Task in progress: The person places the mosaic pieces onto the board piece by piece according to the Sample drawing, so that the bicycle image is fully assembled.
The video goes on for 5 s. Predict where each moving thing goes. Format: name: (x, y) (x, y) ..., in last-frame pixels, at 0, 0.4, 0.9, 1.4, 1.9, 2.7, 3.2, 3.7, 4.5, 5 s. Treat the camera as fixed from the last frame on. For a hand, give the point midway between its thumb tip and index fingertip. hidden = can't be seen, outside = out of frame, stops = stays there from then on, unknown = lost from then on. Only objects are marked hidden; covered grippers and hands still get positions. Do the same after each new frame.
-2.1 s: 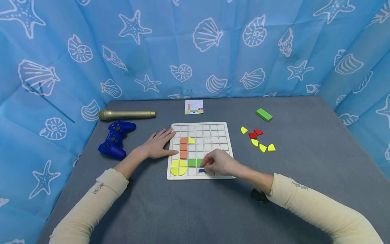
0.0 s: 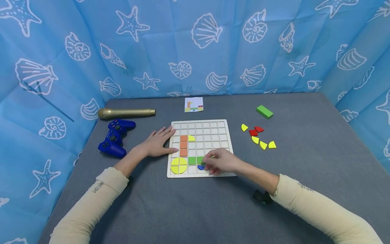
yellow quarter-circle mosaic piece: (272, 145) (272, 145) (272, 145) (272, 145) (272, 145) (272, 145) (271, 146) (274, 147) (258, 144) (237, 151)
right hand: (207, 164) (208, 162) (207, 164) (228, 148) (256, 130) (270, 129) (274, 142) (275, 146) (259, 146) (240, 152)

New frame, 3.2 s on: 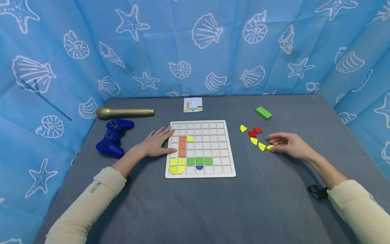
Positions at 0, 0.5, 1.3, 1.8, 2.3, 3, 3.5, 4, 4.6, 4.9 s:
yellow quarter-circle mosaic piece: (270, 147) (273, 148) (257, 145) (236, 152) (222, 157) (218, 161) stops
right hand: (273, 143) (274, 147) (258, 147) (239, 153) (225, 159) (221, 158) (220, 154) (219, 151) (213, 152) (218, 145)

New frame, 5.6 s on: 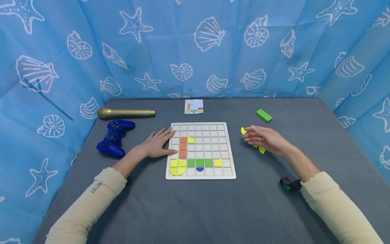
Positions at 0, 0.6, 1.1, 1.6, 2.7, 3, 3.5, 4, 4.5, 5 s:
yellow quarter-circle mosaic piece: (262, 150) (262, 150) (262, 150) (262, 150) (263, 148) (263, 147) (264, 147) (263, 140) (256, 143) (253, 144)
right hand: (252, 129) (269, 130) (274, 130) (268, 138) (264, 147) (265, 147) (265, 147) (265, 141) (261, 143) (256, 144)

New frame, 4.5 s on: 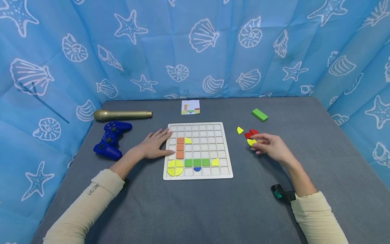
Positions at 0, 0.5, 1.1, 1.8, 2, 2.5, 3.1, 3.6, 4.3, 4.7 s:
yellow quarter-circle mosaic piece: (252, 142) (249, 143) (237, 155) (225, 161) stops
right hand: (256, 142) (252, 143) (240, 154) (225, 160) (224, 160) (224, 157) (229, 149) (245, 133) (258, 132) (254, 139)

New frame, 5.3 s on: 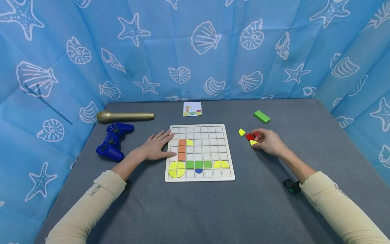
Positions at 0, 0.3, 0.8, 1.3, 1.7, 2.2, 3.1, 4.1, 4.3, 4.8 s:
yellow quarter-circle mosaic piece: (254, 142) (253, 142) (246, 145) (236, 156) (226, 165) (220, 170) stops
right hand: (255, 141) (255, 142) (250, 147) (239, 156) (231, 166) (224, 173) (223, 171) (222, 168) (223, 167) (230, 157)

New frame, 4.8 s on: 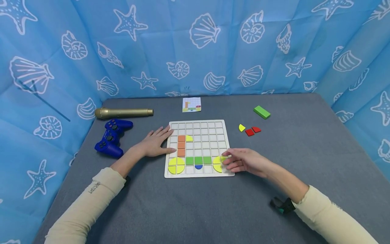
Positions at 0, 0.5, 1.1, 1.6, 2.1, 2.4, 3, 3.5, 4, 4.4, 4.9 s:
yellow quarter-circle mosaic piece: (242, 127) (242, 127) (242, 127) (242, 127) (241, 127) (242, 124) (234, 128) (230, 145) (228, 161) (227, 167) (226, 167)
right hand: (229, 154) (245, 126) (250, 115) (244, 123) (243, 125) (242, 123) (238, 127) (236, 144) (231, 159) (232, 166) (230, 165)

